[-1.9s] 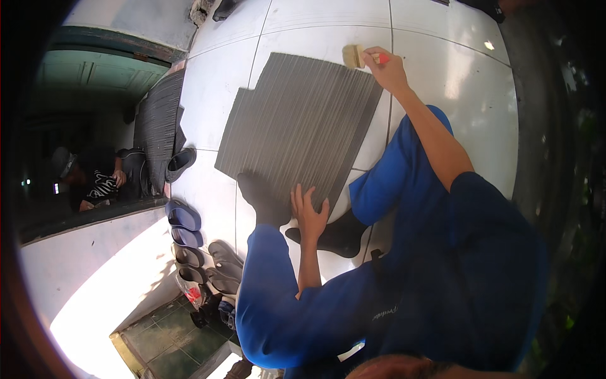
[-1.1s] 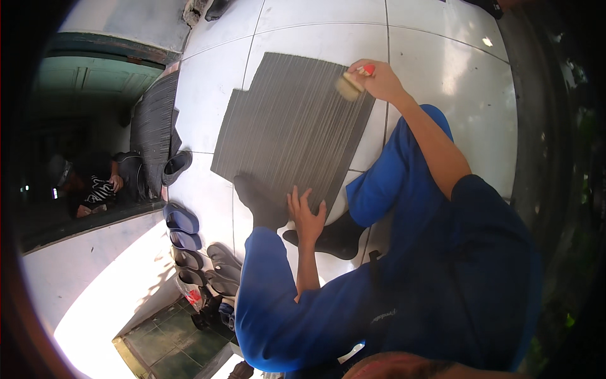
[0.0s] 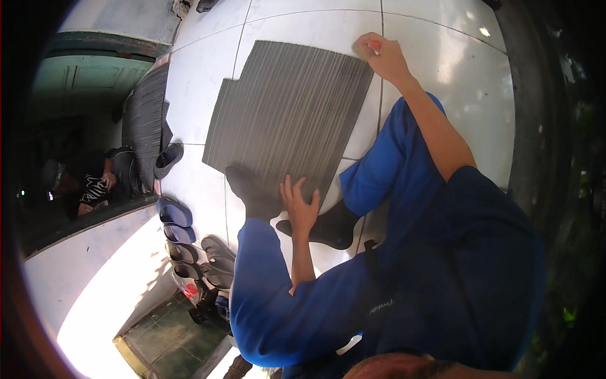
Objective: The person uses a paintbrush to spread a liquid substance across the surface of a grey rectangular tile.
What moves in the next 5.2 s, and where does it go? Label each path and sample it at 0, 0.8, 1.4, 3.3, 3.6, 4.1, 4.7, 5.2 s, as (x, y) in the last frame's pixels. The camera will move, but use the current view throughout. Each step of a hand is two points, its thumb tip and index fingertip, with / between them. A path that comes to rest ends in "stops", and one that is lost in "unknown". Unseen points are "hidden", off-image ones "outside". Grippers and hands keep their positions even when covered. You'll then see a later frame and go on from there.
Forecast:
paintbrush with red-tipped wooden handle: (366, 47) (339, 84) (335, 59) (302, 114) (332, 51) (324, 52) (314, 64) (301, 104)
right hand: (359, 49)/(360, 44) (337, 74)/(333, 70) (337, 61)/(335, 57) (306, 93)/(304, 95) (331, 52)/(330, 48) (326, 57)/(325, 55) (321, 71)/(317, 68) (310, 89)/(306, 90)

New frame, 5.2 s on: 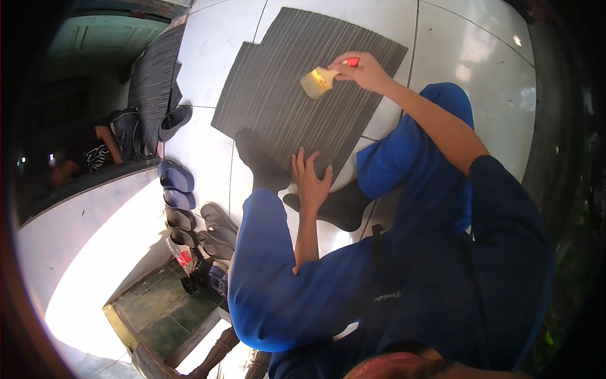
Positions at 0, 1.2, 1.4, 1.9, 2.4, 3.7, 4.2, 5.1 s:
paintbrush with red-tipped wooden handle: (328, 76) (306, 88) (315, 57) (300, 81) (301, 66) (292, 78) (312, 38) (302, 45)
right hand: (340, 62)/(335, 62) (298, 87)/(310, 87) (312, 48)/(326, 52) (295, 72)/(295, 69) (305, 51)/(300, 56) (303, 59)/(301, 61) (328, 29)/(327, 30) (316, 38)/(313, 37)

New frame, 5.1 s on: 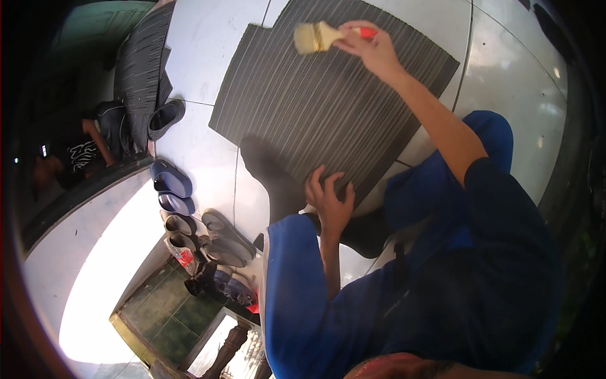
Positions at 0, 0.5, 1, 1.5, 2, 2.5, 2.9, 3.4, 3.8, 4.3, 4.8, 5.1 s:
paintbrush with red-tipped wooden handle: (330, 36) (309, 76) (314, 76) (345, 32) (374, 9) outside (299, 46) (285, 47) (265, 49) (390, 14) (346, 61) (345, 74)
right hand: (351, 30)/(345, 26) (326, 55)/(321, 57) (333, 55)/(324, 55) (358, 30)/(349, 30) (384, 12)/(377, 9) outside (320, 29)/(315, 32) (301, 33)/(298, 34) (277, 26)/(276, 28) (416, 2)/(408, 2) (366, 31)/(360, 37) (360, 44)/(354, 52)

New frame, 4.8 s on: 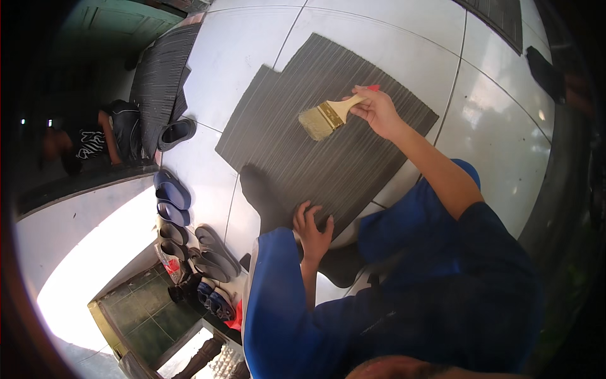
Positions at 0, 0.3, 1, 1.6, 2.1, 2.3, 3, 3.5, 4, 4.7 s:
paintbrush with red-tipped wooden handle: (340, 111) (338, 122) (334, 136) (334, 138) (341, 137) (342, 137) (342, 136) (333, 150) stops
left hand: (330, 219)/(321, 209) (335, 197)/(302, 177) (339, 177)/(294, 154) (343, 182)/(298, 157) (358, 182)/(312, 153) (362, 182)/(315, 151) (360, 182)/(314, 153) (332, 190)/(301, 174) (328, 192)/(299, 171) (331, 191)/(306, 170)
right hand: (360, 86)/(355, 90) (353, 97)/(348, 103) (351, 111)/(344, 119) (351, 114)/(344, 121) (352, 115)/(348, 123) (352, 115)/(350, 124) (351, 116)/(349, 125) (335, 137)/(334, 138) stops

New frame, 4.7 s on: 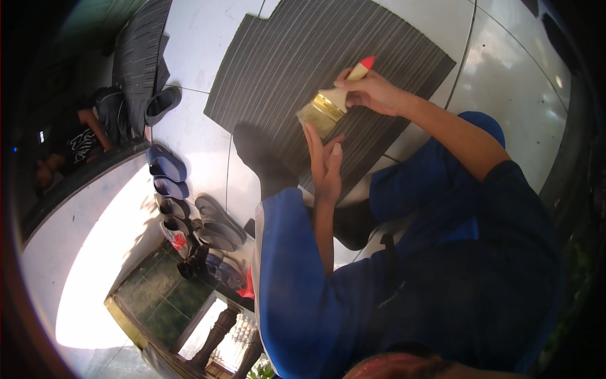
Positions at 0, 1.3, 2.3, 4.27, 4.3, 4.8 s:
paintbrush with red-tipped wooden handle: (334, 99) (340, 109) (338, 109) (325, 114) stops
left hand: (337, 145)/(305, 123) (327, 145)/(314, 139) (322, 149)/(312, 140) (314, 146)/(309, 132) stops
right hand: (338, 83)/(338, 84) (333, 95)/(336, 96) (329, 87)/(344, 110) (335, 132)/(314, 121) (334, 131)/(314, 120) (334, 149)/(315, 119)

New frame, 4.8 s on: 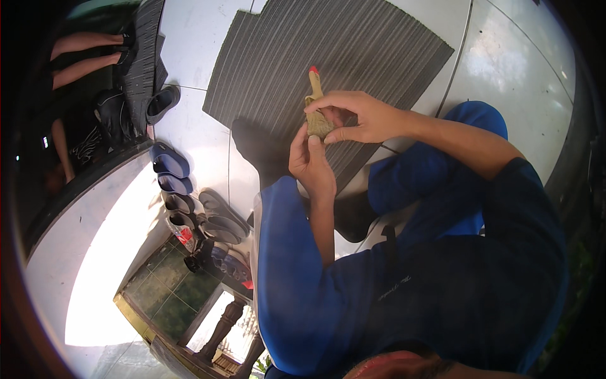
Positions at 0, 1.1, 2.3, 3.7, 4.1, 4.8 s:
paintbrush with red-tipped wooden handle: (317, 104) (315, 102) (321, 102) (334, 108) (337, 113) (328, 116)
left hand: (312, 137)/(304, 123) (325, 138)/(304, 120) (320, 136)/(312, 123) (320, 153)/(314, 135) (315, 152)/(317, 133) (305, 130)/(326, 108)
right hand: (328, 142)/(307, 113) (329, 138)/(305, 107) (326, 133)/(313, 111) (327, 88)/(332, 95) (332, 132)/(319, 120) (333, 118)/(314, 117)

